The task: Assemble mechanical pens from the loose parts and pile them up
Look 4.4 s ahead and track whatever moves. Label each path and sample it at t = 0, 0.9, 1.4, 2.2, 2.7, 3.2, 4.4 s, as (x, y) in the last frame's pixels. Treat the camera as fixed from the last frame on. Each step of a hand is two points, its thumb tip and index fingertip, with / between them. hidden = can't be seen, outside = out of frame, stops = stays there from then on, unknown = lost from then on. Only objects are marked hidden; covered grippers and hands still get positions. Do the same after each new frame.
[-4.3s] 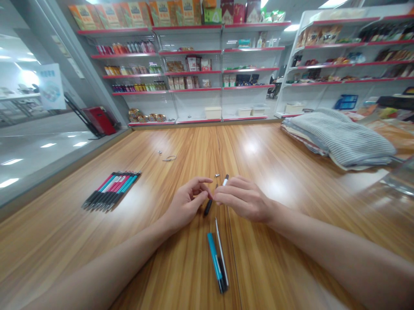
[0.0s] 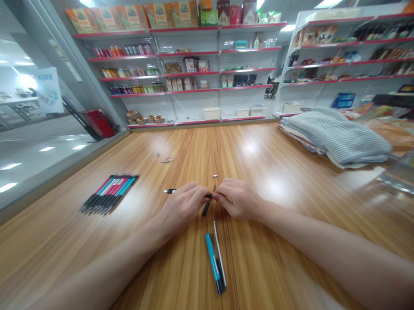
white pen barrel with black clip end: (173, 191) (170, 195) (168, 198) hidden hidden hidden hidden
left hand: (208, 200)/(209, 198) (208, 198)/(211, 194) (209, 199)/(210, 197) (206, 196)/(211, 188) (206, 199)/(202, 202) (205, 199)/(205, 199) (207, 200)/(208, 197)
right hand: (216, 197)/(222, 201) (217, 193)/(217, 195) (218, 198)/(214, 197) (218, 193)/(222, 198) (219, 194)/(222, 200) (218, 195)/(219, 196) (216, 195)/(214, 196)

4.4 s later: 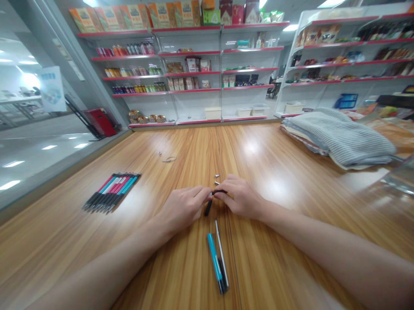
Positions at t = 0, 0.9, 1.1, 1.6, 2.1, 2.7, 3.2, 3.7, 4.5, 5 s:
white pen barrel with black clip end: hidden hidden (204, 184) hidden hidden hidden hidden (205, 186) (203, 193) (195, 184)
black pen grip with white refill: (217, 192) (214, 188) (219, 183) (221, 182) (221, 183) (221, 184) (220, 183) (228, 176) stops
left hand: (208, 199)/(210, 196) (204, 195)/(210, 190) (198, 191)/(204, 189) (201, 195)/(206, 194) (202, 197)/(208, 196) (197, 194)/(199, 199) (199, 193)/(199, 194) (203, 191)/(204, 189) (201, 194)/(210, 189) (194, 188)/(210, 180)
right hand: (218, 195)/(216, 195) (222, 192)/(216, 191) (229, 185)/(227, 187) (230, 184)/(230, 188) (229, 184)/(228, 188) (228, 185)/(228, 189) (229, 185)/(228, 189) (228, 178)/(225, 178) stops

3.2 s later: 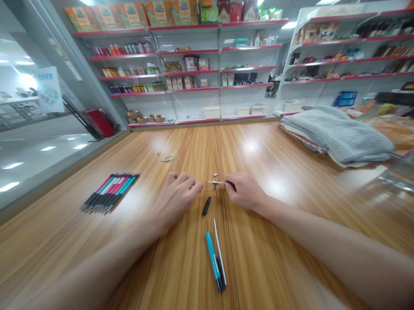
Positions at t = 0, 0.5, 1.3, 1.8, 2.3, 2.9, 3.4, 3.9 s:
white pen barrel with black clip end: hidden (204, 185) (201, 193) (194, 184) (201, 182) (199, 180) (198, 186) (197, 192)
black pen grip with white refill: (219, 183) (226, 176) stops
left hand: (198, 192)/(198, 193) (201, 190)/(202, 189) (200, 193)/(208, 188) (193, 188)/(209, 179) (193, 188)/(205, 175) (197, 184)/(190, 174) (200, 186)/(197, 187) (196, 187)/(194, 190)
right hand: (227, 184)/(227, 188) (226, 177)/(224, 177) stops

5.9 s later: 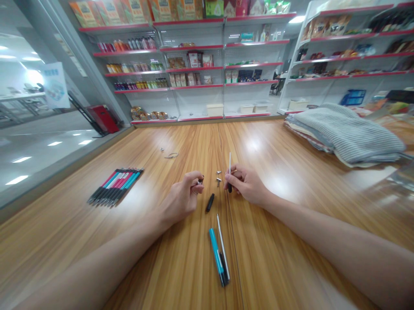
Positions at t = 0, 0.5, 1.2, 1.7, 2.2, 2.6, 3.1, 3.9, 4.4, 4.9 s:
white pen barrel with black clip end: (199, 182) (189, 176) (188, 177) (186, 174) (187, 171) (181, 169) (187, 170) (191, 172) (198, 174) (174, 157)
black pen grip with white refill: (230, 174) (221, 175) (217, 189) (219, 183) (219, 182) (218, 182) (219, 182) (210, 185) (218, 180) (212, 182)
left hand: (201, 190)/(201, 178) (187, 172)/(187, 173) (188, 173)/(189, 172) (193, 175)/(184, 164) (196, 179)/(182, 164) (180, 170)/(182, 167) (188, 167)/(187, 172) (191, 166)/(188, 167) (201, 173)/(183, 169) (175, 155)/(158, 149)
right hand: (227, 176)/(228, 178) (224, 183)/(222, 187) (221, 195)/(218, 195) (223, 189)/(219, 189) (223, 188)/(220, 189) (223, 189)/(220, 189) (224, 189)/(221, 189) (220, 192)/(217, 192) (219, 188)/(215, 183) (221, 188)/(218, 188)

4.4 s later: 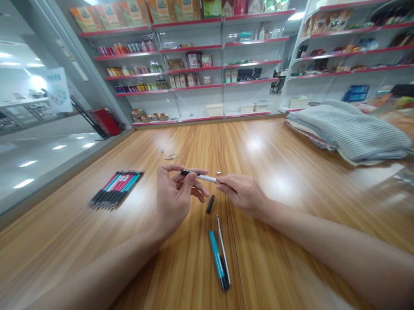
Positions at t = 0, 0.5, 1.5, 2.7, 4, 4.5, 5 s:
white pen barrel with black clip end: (197, 176) (172, 159) (191, 182) (187, 176) (204, 179) (213, 183) (210, 180)
black pen grip with white refill: (218, 181) (212, 184) (236, 144) (242, 151) (222, 184) (228, 185) (231, 179)
small white plastic pen insert: hidden (205, 176) hidden hidden hidden (233, 200) (233, 200)
left hand: (200, 175)/(182, 171) (173, 158)/(156, 152) (195, 171)/(195, 168) (187, 169)/(188, 166) (200, 176)/(197, 173) (211, 184)/(210, 181) (208, 182)/(211, 178)
right hand: (219, 189)/(216, 185) (221, 190)/(218, 190) (245, 146)/(242, 147) (250, 153)/(248, 155) (231, 188)/(231, 193) (234, 192)/(219, 170) (234, 184)/(225, 172)

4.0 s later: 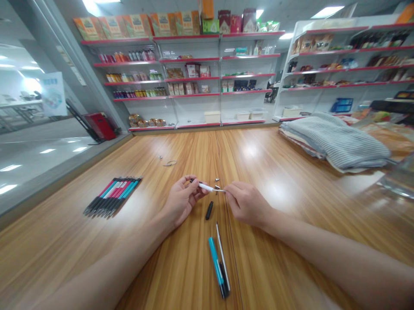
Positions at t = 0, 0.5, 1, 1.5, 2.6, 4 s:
white pen barrel with black clip end: (202, 185) (212, 190) (209, 186) stops
black pen grip with white refill: (220, 190) (226, 191) (229, 185) (227, 186) (227, 189) (212, 184)
left hand: (199, 182)/(196, 179) (210, 190)/(209, 187) (207, 188)/(210, 184) (206, 188)/(209, 185) (205, 187)/(209, 185) (206, 189)/(207, 189)
right hand: (229, 194)/(229, 199) (232, 198)/(217, 177) (232, 190)/(224, 178) (233, 188)/(228, 180) (231, 192)/(224, 183) (222, 194)/(214, 189)

